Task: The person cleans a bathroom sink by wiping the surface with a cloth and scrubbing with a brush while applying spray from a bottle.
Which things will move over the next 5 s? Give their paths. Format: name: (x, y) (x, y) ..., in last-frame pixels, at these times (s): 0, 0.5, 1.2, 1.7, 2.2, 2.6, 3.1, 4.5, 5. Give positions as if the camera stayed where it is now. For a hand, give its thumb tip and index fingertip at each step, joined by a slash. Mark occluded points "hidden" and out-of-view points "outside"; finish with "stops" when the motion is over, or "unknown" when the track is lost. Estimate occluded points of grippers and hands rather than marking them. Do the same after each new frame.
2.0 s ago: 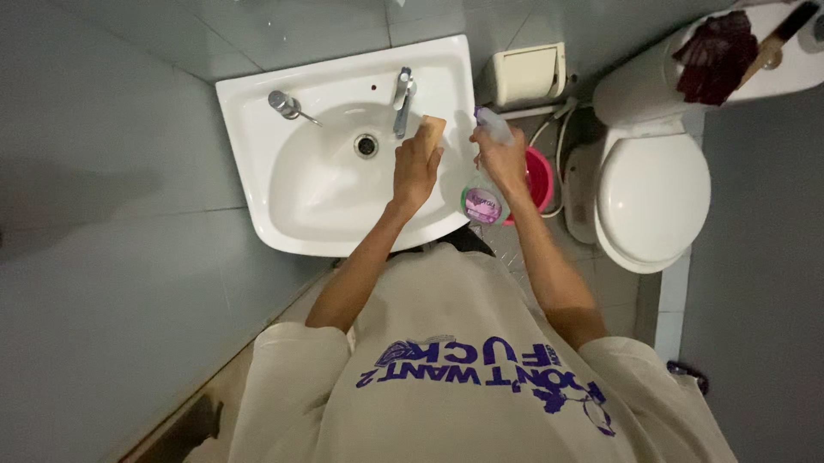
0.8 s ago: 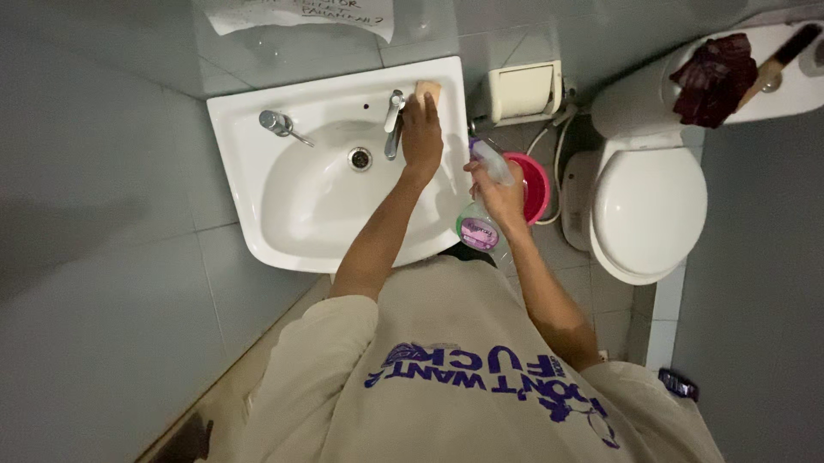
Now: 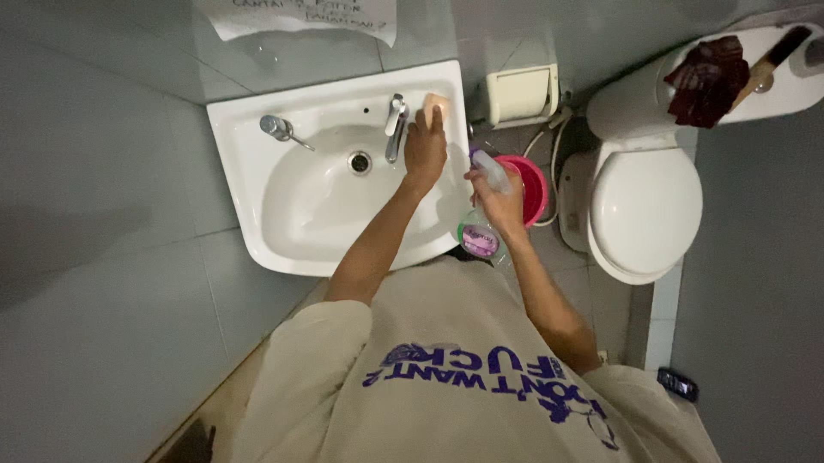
tan wooden scrub brush: (434, 114) (433, 111) (440, 128) (437, 122) (434, 119) (431, 118) (433, 123) (420, 127) (431, 132)
left hand: (439, 138)/(434, 107) (447, 125)/(435, 100) (452, 145)/(440, 118) (448, 142)/(437, 115) (441, 136)/(435, 109) (432, 136)/(430, 108) (432, 150)/(436, 118) (424, 148)/(417, 117) (436, 153)/(430, 123)
right hand: (476, 174)/(469, 177) (473, 177)/(467, 179) (462, 173)/(460, 169) (464, 174)/(460, 171) (464, 178)/(461, 172) (462, 177)/(460, 173) (466, 180)/(464, 174) (465, 182)/(461, 176) (460, 180)/(458, 177)

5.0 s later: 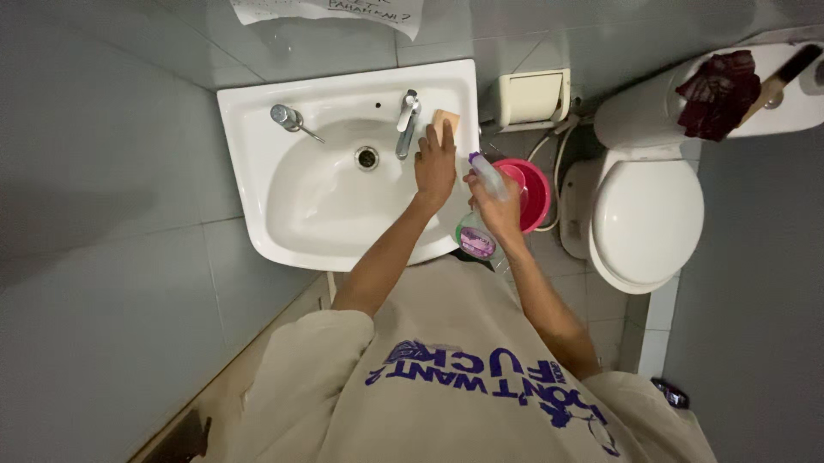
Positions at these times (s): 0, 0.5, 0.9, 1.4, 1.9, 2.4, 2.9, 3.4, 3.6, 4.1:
tan wooden scrub brush: (443, 130) (446, 125) (437, 133) (437, 133) (438, 124) (441, 109) (444, 112) (450, 118) (453, 131) (458, 131)
clear spray bottle with purple nozzle: (483, 207) (476, 197) (457, 183) (421, 190) (384, 195) (386, 192) (387, 194) (390, 195) (393, 193) (400, 192)
left hand: (447, 152)/(443, 121) (448, 141)/(435, 114) (446, 205)/(453, 156) (428, 208)/(425, 180) (398, 195)/(392, 192) (401, 193)/(394, 189) (400, 199)/(391, 157) (405, 198)/(398, 165) (409, 191)/(399, 164) (413, 184)/(405, 158)
right hand: (472, 179)/(469, 176) (466, 173)/(471, 163) (440, 168)/(472, 147) (434, 184)/(432, 140) (430, 151)/(441, 110) (438, 138)/(442, 103) (443, 136)/(448, 102) (440, 144)/(454, 108) (447, 155)/(458, 119) (455, 155)/(462, 119)

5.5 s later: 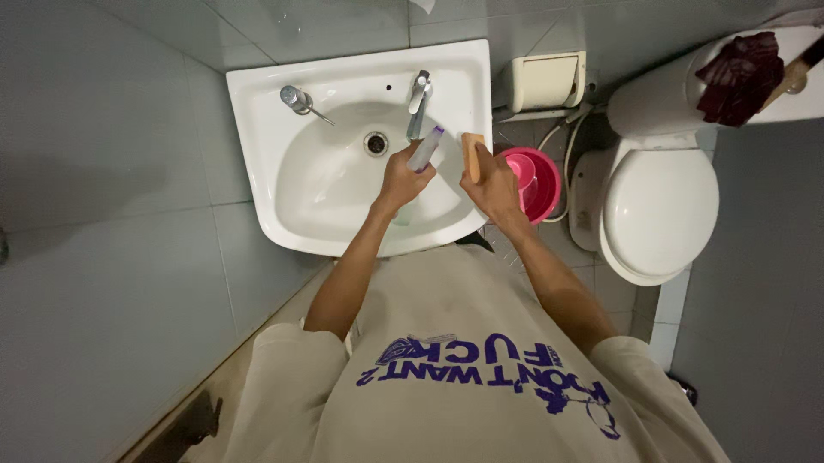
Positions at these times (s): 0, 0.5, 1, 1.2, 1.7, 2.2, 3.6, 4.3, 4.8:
tan wooden scrub brush: (472, 156) (478, 148) (460, 92) (450, 113) (459, 109) (464, 109) (464, 102) (453, 91) (449, 92)
left hand: (429, 166)/(432, 145) (424, 171)/(427, 148) (416, 177)/(420, 158) stops
right hand: (466, 176)/(480, 142) (468, 167)/(485, 133) (453, 119)/(462, 82) (449, 138)/(453, 103) (461, 131)/(461, 98) (460, 135)/(464, 99) (454, 127)/(465, 89) (443, 119)/(456, 78) (442, 121)/(454, 80)

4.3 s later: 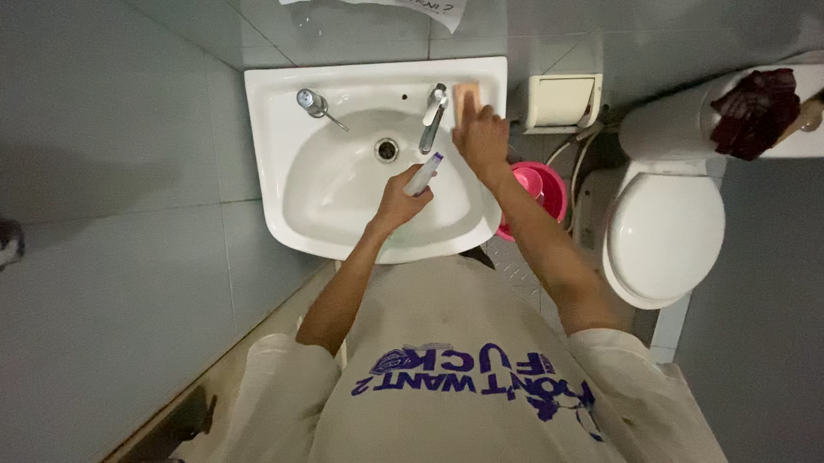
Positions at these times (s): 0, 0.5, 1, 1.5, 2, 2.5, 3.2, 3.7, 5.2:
tan wooden scrub brush: (466, 105) (462, 107) (462, 109) (461, 106) (461, 115) (461, 108) (475, 123) (474, 120) (488, 101)
right hand: (454, 132)/(471, 93) (453, 134)/(469, 95) (453, 135)/(468, 94) (456, 134)/(466, 94) (454, 140)/(464, 99) (455, 137)/(467, 96) (468, 147)/(478, 106) (465, 149)/(477, 107) (495, 122)/(484, 88)

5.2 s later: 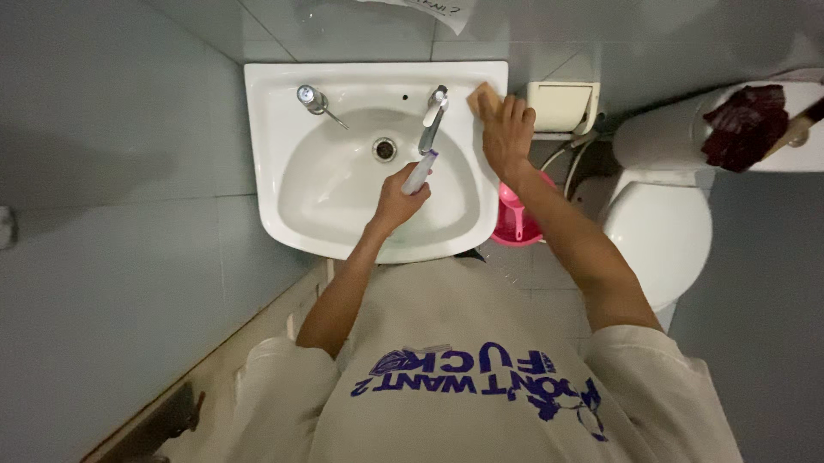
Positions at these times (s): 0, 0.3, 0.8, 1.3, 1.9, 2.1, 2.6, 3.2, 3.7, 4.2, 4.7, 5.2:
tan wooden scrub brush: (489, 105) (490, 132) (491, 114) (491, 160) (471, 116) (468, 134) (466, 131) (474, 120) (487, 113) (489, 120) (488, 130) (476, 102)
right hand: (495, 127)/(485, 93) (490, 152)/(485, 117) (493, 139)/(489, 104) (486, 180)/(503, 151) (461, 137)/(480, 106) (464, 156)/(477, 125) (466, 157)/(474, 120) (473, 146)/(482, 110) (488, 134)/(486, 101) (490, 142)/(483, 113) (488, 149)/(482, 115) (468, 122)/(474, 88)

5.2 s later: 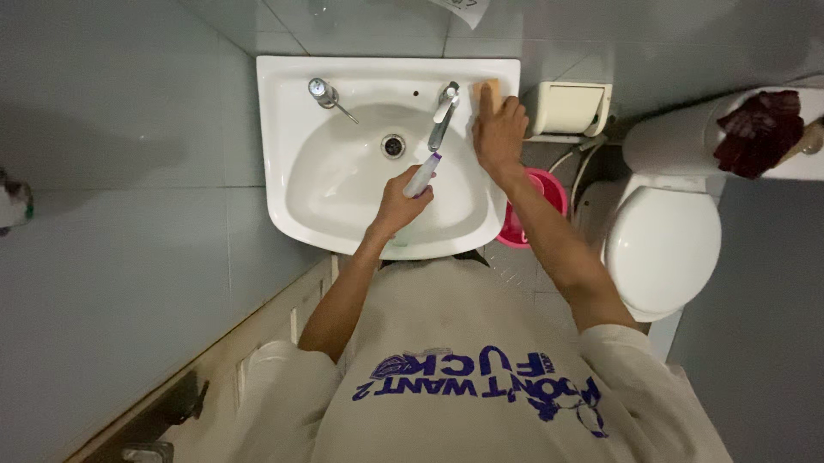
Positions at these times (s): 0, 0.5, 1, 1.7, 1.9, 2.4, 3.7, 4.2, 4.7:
tan wooden scrub brush: (487, 100) (473, 95) (473, 109) (485, 123) (484, 110) (488, 105) (472, 115) (476, 108) (489, 114)
right hand: (478, 120)/(485, 87) (464, 119)/(463, 86) (458, 127)/(469, 94) (473, 139)/(485, 106) (468, 123)/(485, 92) (474, 121)/(488, 90) (461, 132)/(473, 100) (463, 125)/(478, 94) (477, 128)/(489, 95)

